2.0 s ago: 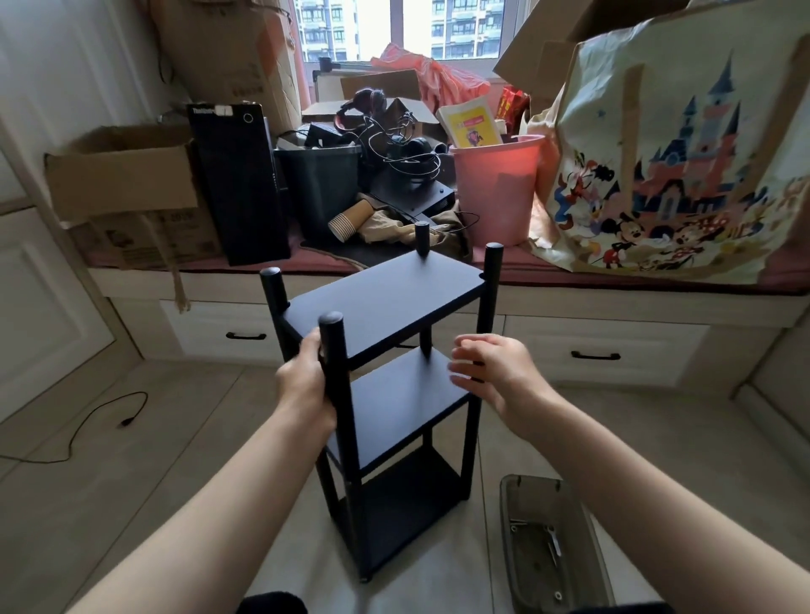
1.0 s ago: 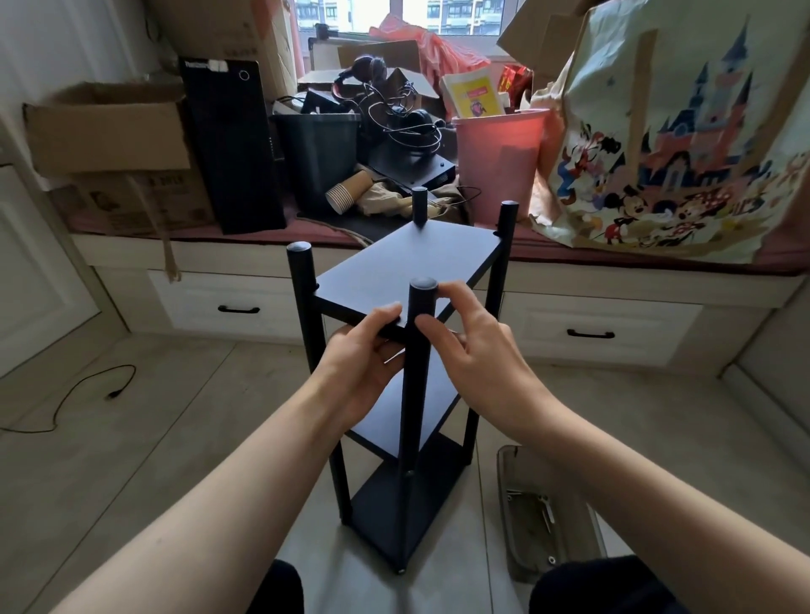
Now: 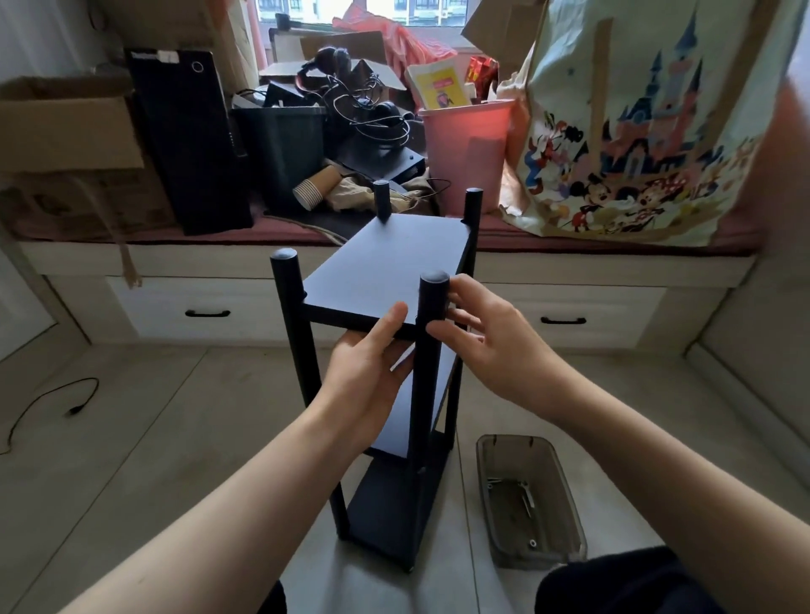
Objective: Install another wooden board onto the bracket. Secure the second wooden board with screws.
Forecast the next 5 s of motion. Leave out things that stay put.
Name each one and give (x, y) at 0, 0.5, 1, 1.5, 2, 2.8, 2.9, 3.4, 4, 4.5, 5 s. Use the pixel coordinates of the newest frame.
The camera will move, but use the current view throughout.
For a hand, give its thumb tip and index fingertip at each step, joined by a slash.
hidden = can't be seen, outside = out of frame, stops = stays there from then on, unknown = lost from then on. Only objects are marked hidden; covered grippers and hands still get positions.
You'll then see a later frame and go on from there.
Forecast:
black shelf rack: (399, 399) (419, 405) (419, 410) (421, 413) (428, 406) (430, 404) (430, 404) (420, 413) (417, 427) stops
black wooden board: (386, 268) (407, 272) (409, 277) (409, 280) (412, 283) (415, 285) (415, 285) (412, 278) (410, 276) (408, 271) (403, 274)
silver screw: hidden hidden hidden hidden hidden hidden hidden hidden (488, 405) (494, 344) (486, 349)
translucent gray plastic box: (529, 500) (529, 500) (529, 500) (513, 549) stops
left hand: (401, 304)/(408, 301) (431, 316)/(441, 316) (436, 322)/(445, 325) (436, 322)/(447, 325) (445, 336)/(454, 330) (445, 339)/(455, 333) (445, 339)/(454, 332) (439, 335)/(444, 320) (440, 334)/(448, 322) stops
right hand: (429, 324)/(420, 291) (502, 386)/(497, 380) (494, 530)/(501, 523) (486, 579)/(483, 578) (503, 548)/(510, 547) (496, 587)/(488, 576) (492, 586)/(485, 580) (489, 512)/(482, 507) (490, 390)/(499, 393) (491, 362)/(510, 357) (477, 369)/(501, 362)

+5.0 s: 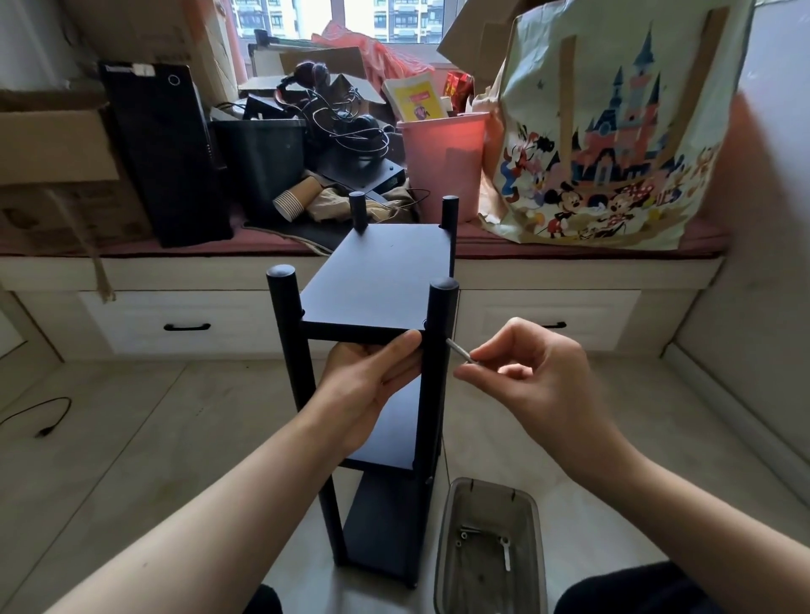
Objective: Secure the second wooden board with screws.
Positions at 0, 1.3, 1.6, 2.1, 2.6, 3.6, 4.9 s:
right hand: (451, 370)/(474, 361) (438, 351)/(457, 349) (440, 352)/(457, 346) (439, 353)/(459, 348) (437, 349)/(454, 345) (440, 349)/(456, 348) (437, 349)/(461, 350)

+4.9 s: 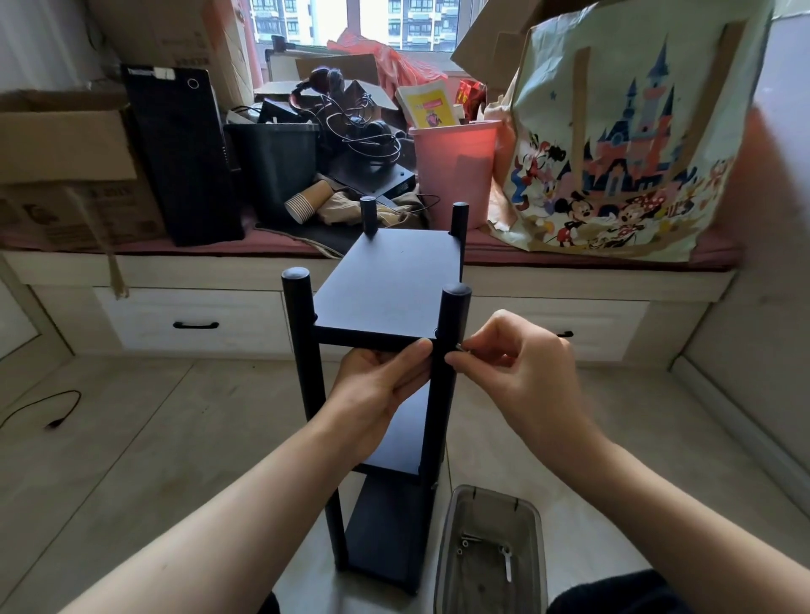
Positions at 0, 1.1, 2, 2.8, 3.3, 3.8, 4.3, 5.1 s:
black shelf rack: (400, 433) (398, 433) (396, 434) (398, 433) (394, 431) (381, 416) stops
left hand: (424, 341)/(439, 332) (424, 338)/(438, 327) (423, 337)/(441, 331) (421, 336)/(438, 325) (419, 339)/(431, 329) (259, 258)/(260, 312) (278, 254)/(341, 285) (294, 263)/(347, 304)
right hand: (445, 355)/(469, 357) (444, 361)/(466, 359) (456, 356)/(462, 356) (456, 340)/(462, 320) (457, 339)/(434, 313) (460, 336)/(434, 315) (460, 337)/(436, 314) (460, 336)/(431, 320)

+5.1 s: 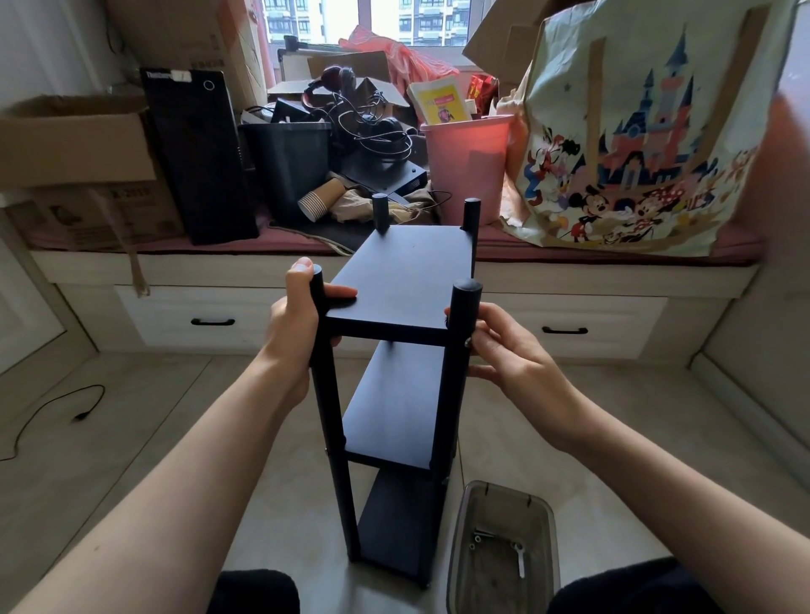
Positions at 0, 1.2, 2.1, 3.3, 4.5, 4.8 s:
black shelf rack: (397, 408) (424, 417) (423, 425) (456, 383) (434, 401) (378, 391)
black wooden board: (401, 279) (405, 277) (404, 277) (430, 289) (414, 273) (328, 261)
silver screw: hidden hidden hidden hidden (477, 391) (461, 382)
left hand: (310, 259)/(361, 299) (470, 346)/(419, 309) (464, 341)/(427, 302) (461, 338)/(432, 307) (474, 337)/(441, 305) (399, 290)/(364, 277)
right hand: (473, 331)/(444, 315) (472, 330)/(457, 310) (501, 396)/(487, 398) (472, 551)/(474, 552) (478, 387)/(478, 387) (462, 380)/(460, 382)

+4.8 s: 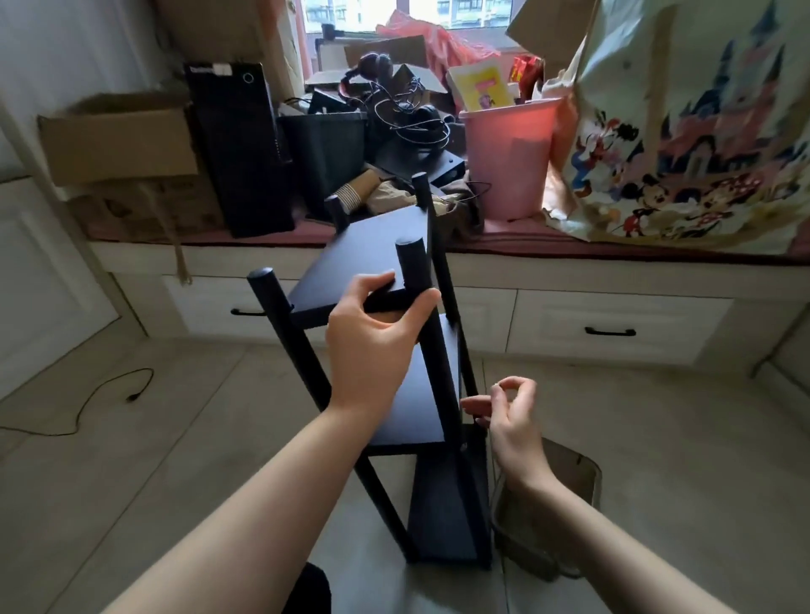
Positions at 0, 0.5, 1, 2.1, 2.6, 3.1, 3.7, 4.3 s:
black shelf rack: (411, 399) (331, 394) (262, 418) (276, 475) (273, 473) (265, 467) (257, 471) (266, 471)
black wooden board: (361, 260) (244, 279) (148, 339) (162, 498) (165, 499) (166, 499) (162, 497) (158, 496)
silver screw: (497, 387) hidden hidden hidden (228, 475) (230, 499) (193, 431) hidden
left hand: (436, 292)/(398, 277) (283, 296)/(262, 287) (127, 368)/(123, 371) (136, 569)/(153, 561) (142, 582)/(158, 569) (145, 581)/(160, 581) (148, 578)/(151, 561) (150, 576)/(156, 518)
right hand: (499, 386)/(497, 388) (402, 386)/(399, 389) (320, 398)/(320, 401) (280, 465)/(286, 463) (232, 471)/(225, 474) (227, 500)/(231, 502) (194, 430)/(193, 430) (188, 432)/(193, 424)

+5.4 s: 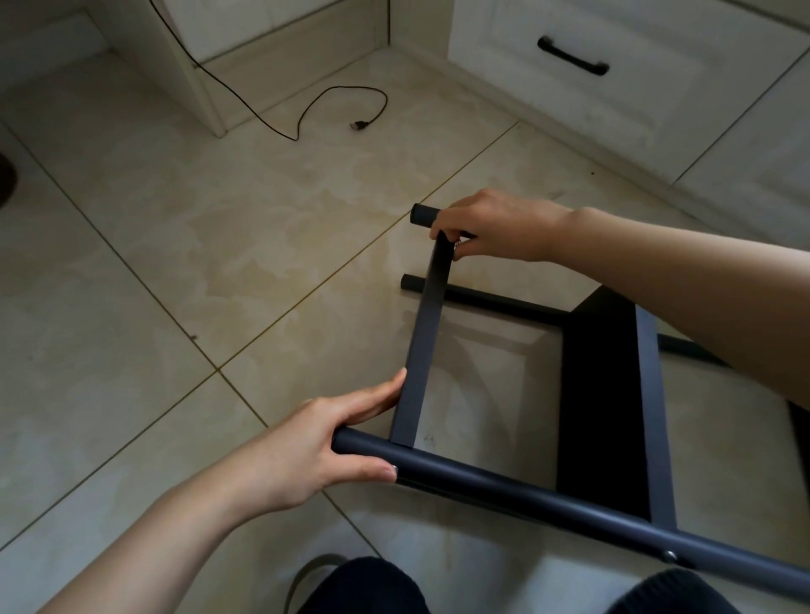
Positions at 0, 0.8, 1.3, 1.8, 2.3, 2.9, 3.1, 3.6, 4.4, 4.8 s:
black shelf rack: (614, 408) (618, 414) (621, 417) (626, 423) (630, 418) (628, 424) (627, 426) (626, 428) (651, 403) (645, 420)
black wooden board: (423, 339) (425, 350) (427, 345) (432, 351) (438, 344) (424, 361) (422, 361) (424, 363) (445, 344) (442, 355)
silver screw: hidden hidden (484, 230) (486, 233) (493, 229) (490, 229) (489, 228) (489, 230) (483, 346) (460, 429)
left hand: (399, 479)/(412, 364) (402, 494)/(413, 371) (398, 487)/(417, 316) (397, 498)/(422, 328) (450, 416)/(439, 307) (456, 245)/(454, 257) (456, 247)/(450, 254) (463, 246)/(457, 258) (460, 433)/(438, 316) (422, 512)/(431, 365)
right hand: (452, 252)/(440, 234) (456, 257)/(447, 247) (477, 236)/(489, 229) (477, 239)/(490, 230) (482, 234)/(495, 225) (478, 235)/(493, 225) (479, 234)/(494, 224) (480, 237)/(492, 227) (483, 350)/(484, 340) (464, 426)/(451, 427)

